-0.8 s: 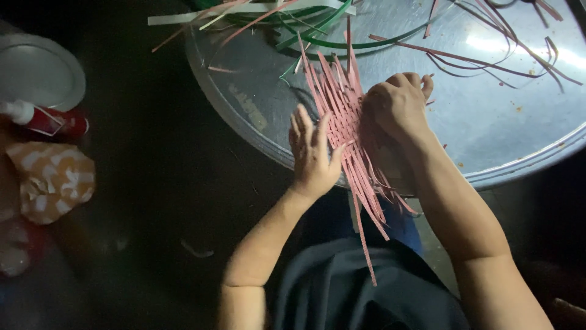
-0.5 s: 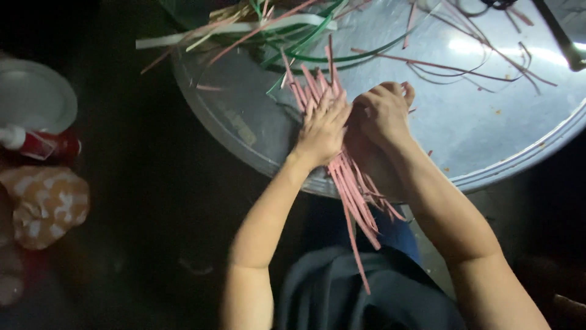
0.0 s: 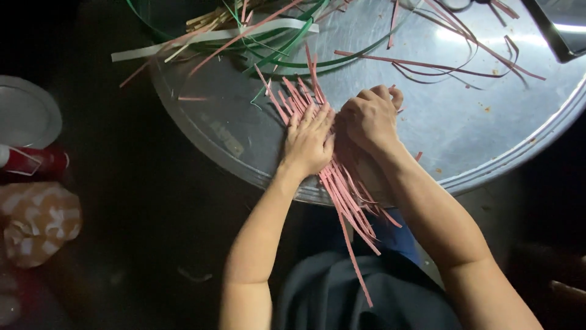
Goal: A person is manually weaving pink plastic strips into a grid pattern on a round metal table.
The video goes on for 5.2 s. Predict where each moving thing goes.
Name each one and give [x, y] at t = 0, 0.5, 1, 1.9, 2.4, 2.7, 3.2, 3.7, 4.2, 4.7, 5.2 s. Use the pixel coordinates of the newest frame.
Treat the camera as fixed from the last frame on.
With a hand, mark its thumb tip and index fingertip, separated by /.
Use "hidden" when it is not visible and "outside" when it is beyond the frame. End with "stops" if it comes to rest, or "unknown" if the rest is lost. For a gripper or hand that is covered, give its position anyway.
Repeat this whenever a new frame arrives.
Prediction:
left hand: [333, 139]/[334, 112] [338, 142]/[336, 114] [336, 145]/[333, 114] [312, 132]/[297, 98] [284, 123]/[275, 118] [322, 120]/[307, 103] [333, 118]/[321, 103] [335, 120]/[323, 102] [335, 122]/[324, 103] [337, 123]/[327, 106] [340, 126]/[332, 110]
right hand: [350, 113]/[347, 116] [354, 112]/[352, 112] [360, 99]/[367, 84] [337, 119]/[341, 116] [360, 93]/[360, 93] [368, 92]/[369, 93] [355, 103]/[358, 105] [346, 114]/[352, 117] [347, 113]/[350, 117] [344, 119]/[348, 122] [342, 118]/[345, 119]

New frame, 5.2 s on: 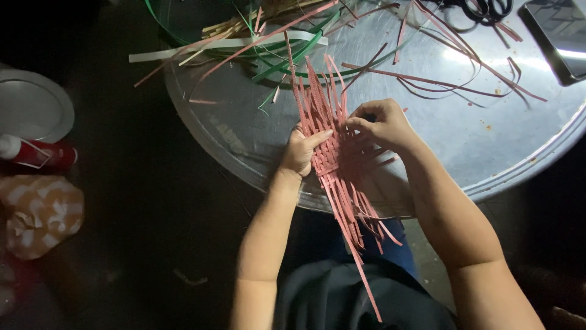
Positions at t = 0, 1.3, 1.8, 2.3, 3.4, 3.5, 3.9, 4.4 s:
left hand: [341, 130]/[334, 115] [322, 130]/[313, 126] [317, 128]/[298, 108] [323, 170]/[303, 138] [328, 166]/[309, 142] [328, 165]/[313, 140] [326, 150]/[320, 147] [329, 152]/[321, 143]
right hand: [343, 123]/[346, 125] [340, 127]/[345, 127] [374, 89]/[380, 87] [324, 155]/[328, 131] [340, 157]/[345, 135] stops

